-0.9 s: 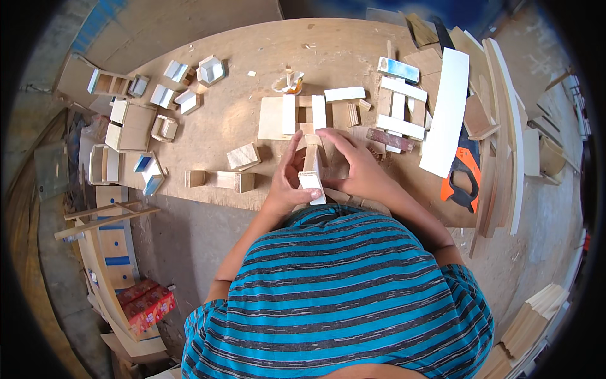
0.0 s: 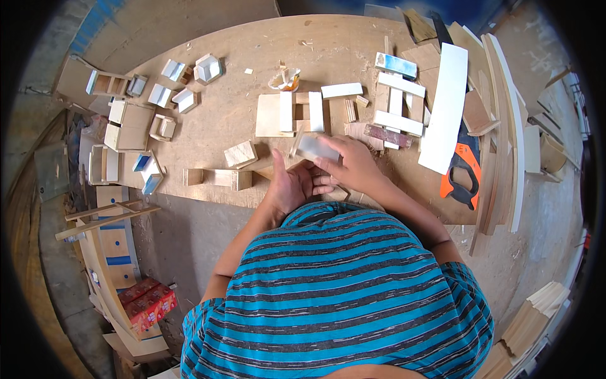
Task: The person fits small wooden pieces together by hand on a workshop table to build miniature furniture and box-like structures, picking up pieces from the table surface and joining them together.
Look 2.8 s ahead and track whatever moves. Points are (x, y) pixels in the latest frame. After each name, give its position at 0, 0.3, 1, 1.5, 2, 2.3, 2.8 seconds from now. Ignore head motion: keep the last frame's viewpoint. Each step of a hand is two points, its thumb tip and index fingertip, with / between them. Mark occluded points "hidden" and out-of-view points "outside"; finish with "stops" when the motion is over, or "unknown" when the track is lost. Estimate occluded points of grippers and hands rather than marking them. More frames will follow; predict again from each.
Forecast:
small wooden assembly with white panel: (313, 147) (317, 142) (330, 175) (343, 162) (340, 150) stops
left hand: (276, 147)/(328, 157) (302, 154)/(317, 147) (334, 178)/(332, 169) (300, 203)/(297, 177) (210, 192)/(197, 177) (214, 194)/(205, 178) (210, 194)/(203, 172)
right hand: (318, 162)/(322, 138) (324, 151)/(327, 136) (346, 181)/(337, 167) (346, 178)/(354, 161) (279, 180)/(277, 169) (272, 178)/(268, 170) (272, 183)/(266, 171)

